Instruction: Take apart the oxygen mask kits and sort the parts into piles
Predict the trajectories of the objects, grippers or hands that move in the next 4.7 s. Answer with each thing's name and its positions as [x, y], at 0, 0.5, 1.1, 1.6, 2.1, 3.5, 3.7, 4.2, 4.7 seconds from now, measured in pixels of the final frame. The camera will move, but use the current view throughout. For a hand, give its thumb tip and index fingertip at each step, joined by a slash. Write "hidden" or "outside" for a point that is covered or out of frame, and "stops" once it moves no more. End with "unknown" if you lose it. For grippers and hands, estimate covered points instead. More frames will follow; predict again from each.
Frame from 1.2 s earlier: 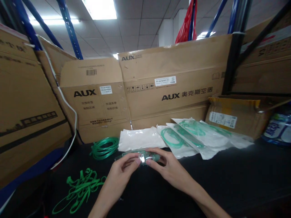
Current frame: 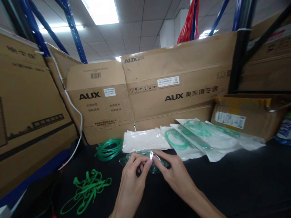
clear green oxygen mask: [153, 163] [154, 166] [160, 172] [162, 173] [159, 167] [162, 161] [163, 157] [158, 146] [147, 156]
small metal nose clip: [151, 156] [151, 158] [154, 164] hidden hidden [128, 196] [126, 195] stops
left hand: [150, 160]/[153, 163] [151, 161]/[153, 165] [153, 170]/[155, 159] [154, 177]/[157, 161] [148, 174]/[152, 161] [132, 200]/[137, 182] [133, 198]/[137, 183] [142, 160]/[144, 154] [141, 158]/[143, 155]
right hand: [152, 156]/[146, 153] [153, 159]/[146, 159] [155, 160]/[147, 165] [155, 161]/[152, 172] [155, 173]/[151, 166] [157, 163]/[154, 156] [158, 158]/[155, 153] [157, 150]/[153, 142] [152, 159]/[149, 151]

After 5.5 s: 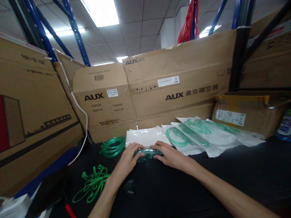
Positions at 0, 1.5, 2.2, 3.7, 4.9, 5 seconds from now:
white and clear plastic pouch: [200, 128] [200, 128] [200, 117] [137, 129] [139, 128] [140, 129]
coiled green oxygen tubing: hidden hidden [202, 119] [138, 128] [140, 127] [142, 128]
left hand: [144, 153]/[146, 150] [142, 149]/[145, 149] [144, 145]/[148, 144] [133, 131]/[133, 128] [134, 131]/[135, 128] [136, 132]/[137, 130]

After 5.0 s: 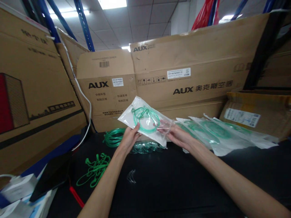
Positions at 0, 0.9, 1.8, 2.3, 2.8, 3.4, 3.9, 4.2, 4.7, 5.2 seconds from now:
white and clear plastic pouch: [145, 121] [134, 115] [148, 129] [150, 130] [143, 130] [148, 130] stops
coiled green oxygen tubing: [146, 121] [158, 123] [185, 101] [180, 100] [186, 162] [185, 189] [183, 190] [182, 189] [180, 189] [179, 185]
clear green oxygen mask: [144, 114] [156, 115] [191, 90] [195, 85] [203, 142] [194, 175] [183, 176] [181, 176] [173, 178] [171, 179]
green elastic strap: [139, 113] [147, 119] [181, 90] [185, 86] [204, 150] [195, 200] [186, 206] [180, 203] [167, 209] [171, 205]
left hand: [141, 123]/[141, 122] [123, 119]/[126, 120] [132, 124]/[130, 135] [152, 130]/[150, 128] [164, 123]/[160, 121] [174, 159]/[172, 157] [172, 157]/[171, 165] [177, 164]/[175, 173] [171, 178]/[172, 171] [163, 163]/[163, 165]
right hand: [161, 128]/[160, 122] [167, 120]/[168, 123] [191, 105]/[192, 106] [190, 105]/[187, 106] [201, 152]/[196, 158] [187, 171]/[183, 167] [180, 168]/[177, 170] [179, 170]/[175, 168] [186, 175]/[170, 171] [179, 167]/[172, 169]

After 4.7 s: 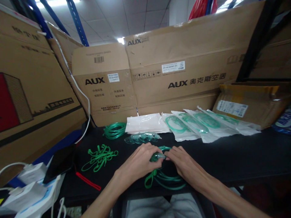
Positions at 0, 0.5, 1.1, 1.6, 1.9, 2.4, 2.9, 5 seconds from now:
coiled green oxygen tubing: [169, 170] [170, 167] [170, 169] [177, 166] [178, 168] [181, 167] [185, 171] hidden
clear green oxygen mask: [158, 157] [152, 154] [143, 160] [148, 159] [151, 167] stops
green elastic strap: [151, 177] [149, 169] [142, 174] [149, 174] [155, 181] stops
left hand: [161, 161]/[163, 156] [155, 149]/[155, 151] [146, 148]/[148, 154] [156, 146]/[153, 152] [160, 155]/[158, 152] [169, 157]/[167, 152] [171, 157]/[170, 150] unknown
right hand: [175, 159]/[162, 157] [170, 153]/[165, 155] [181, 179]/[177, 167] [182, 151]/[177, 146] [182, 151]/[178, 148] [179, 149]/[174, 149] [176, 150]/[173, 142] [184, 155]/[181, 140]

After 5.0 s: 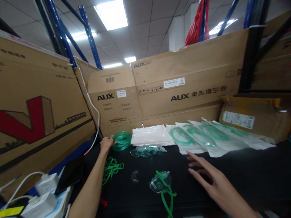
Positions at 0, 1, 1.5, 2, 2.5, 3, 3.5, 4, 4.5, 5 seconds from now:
clear green oxygen mask: [160, 182] [157, 160] [156, 159] [157, 158] [161, 153] [161, 153] [164, 151] [159, 155] [162, 150] [159, 148]
green elastic strap: [167, 194] [162, 176] [156, 172] [157, 170] [160, 167] [159, 168] [157, 164] [154, 167] [156, 165] [148, 175]
right hand: [191, 169]/[187, 153] [162, 160]/[156, 161] [162, 155]/[154, 152] [162, 155]/[155, 151] [167, 149]/[161, 144] [164, 152]/[158, 146] [163, 156]/[163, 145] [160, 161]/[159, 150] [163, 154]/[162, 145] [162, 153]/[162, 145]

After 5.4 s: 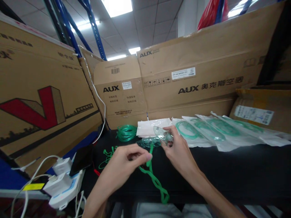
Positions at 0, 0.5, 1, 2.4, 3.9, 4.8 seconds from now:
clear green oxygen mask: [163, 135] [169, 143] [166, 146] [166, 150] stops
green elastic strap: [154, 176] [118, 155] hidden hidden hidden hidden
left hand: [150, 155]/[149, 160] [113, 144]/[112, 147] [149, 144]/[147, 142] [163, 146]/[167, 150] [163, 149]/[165, 153] [164, 149]/[166, 152]
right hand: [163, 141]/[163, 132] [167, 148]/[167, 138] [164, 150]/[164, 145] [165, 155]/[165, 149] [167, 157]/[163, 143] [166, 158]/[164, 148]

